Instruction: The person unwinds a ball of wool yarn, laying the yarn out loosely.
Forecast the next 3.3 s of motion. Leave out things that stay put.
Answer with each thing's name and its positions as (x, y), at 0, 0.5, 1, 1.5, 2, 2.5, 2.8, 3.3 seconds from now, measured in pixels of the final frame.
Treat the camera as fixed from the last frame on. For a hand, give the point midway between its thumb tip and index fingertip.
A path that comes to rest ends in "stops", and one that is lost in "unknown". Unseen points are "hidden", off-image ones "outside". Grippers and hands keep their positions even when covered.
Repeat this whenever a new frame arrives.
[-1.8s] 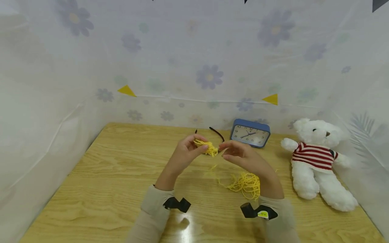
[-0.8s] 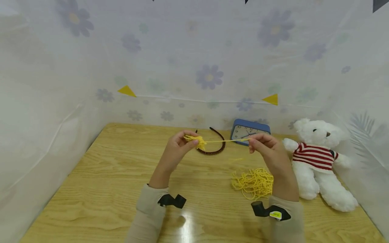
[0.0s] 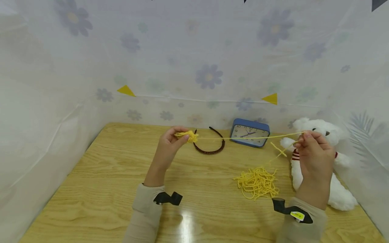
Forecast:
yellow wool yarn ball: (191, 136) (187, 134) (184, 134) (190, 136) (204, 144) (212, 149) (212, 150) (204, 145)
left hand: (190, 134) (186, 132) (183, 131) (188, 133) (204, 141) (212, 147) (211, 147) (204, 142)
right hand: (307, 134) (327, 136) (338, 139) (307, 138) (253, 153) (223, 149) (218, 153) (240, 146)

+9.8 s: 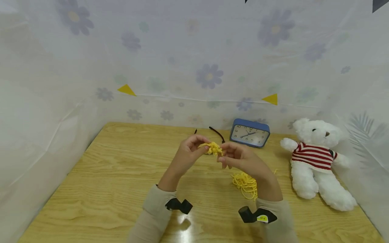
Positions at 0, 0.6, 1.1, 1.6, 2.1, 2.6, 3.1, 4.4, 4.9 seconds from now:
yellow wool yarn ball: (214, 148) (204, 141) (198, 139) (192, 135) (197, 138) (205, 143) (211, 147) (197, 138) (190, 136)
left hand: (211, 145) (201, 139) (196, 136) (189, 133) (194, 136) (204, 140) (210, 144) (195, 135) (190, 133)
right hand: (222, 155) (265, 137) (304, 134) (314, 137) (274, 147) (249, 159) (227, 149) (285, 141) (321, 136)

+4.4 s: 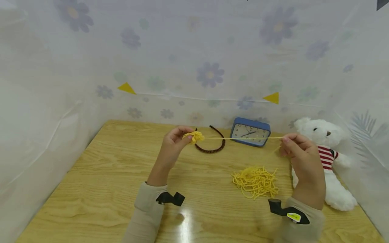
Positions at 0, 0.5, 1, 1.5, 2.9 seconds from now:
yellow wool yarn ball: (196, 137) (190, 135) (191, 136) (204, 143) (206, 146)
left hand: (195, 134) (190, 132) (192, 132) (204, 140) (205, 141)
right hand: (285, 141) (323, 136) (295, 137) (247, 155) (262, 139)

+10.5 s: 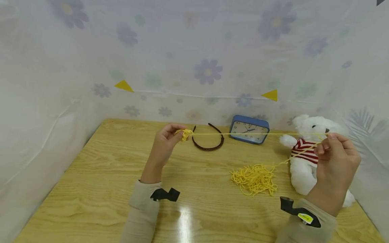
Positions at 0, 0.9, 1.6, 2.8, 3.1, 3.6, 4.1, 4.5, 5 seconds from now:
yellow wool yarn ball: (186, 134) (192, 137) (209, 146) (200, 141) (198, 140) (192, 137) (187, 135) (193, 138) (203, 143)
left hand: (187, 131) (192, 133) (210, 143) (200, 138) (198, 137) (193, 134) (187, 132) (193, 135) (203, 140)
right hand: (331, 135) (267, 151) (234, 152) (268, 138) (289, 133) (317, 133) (325, 136) (279, 146) (243, 148)

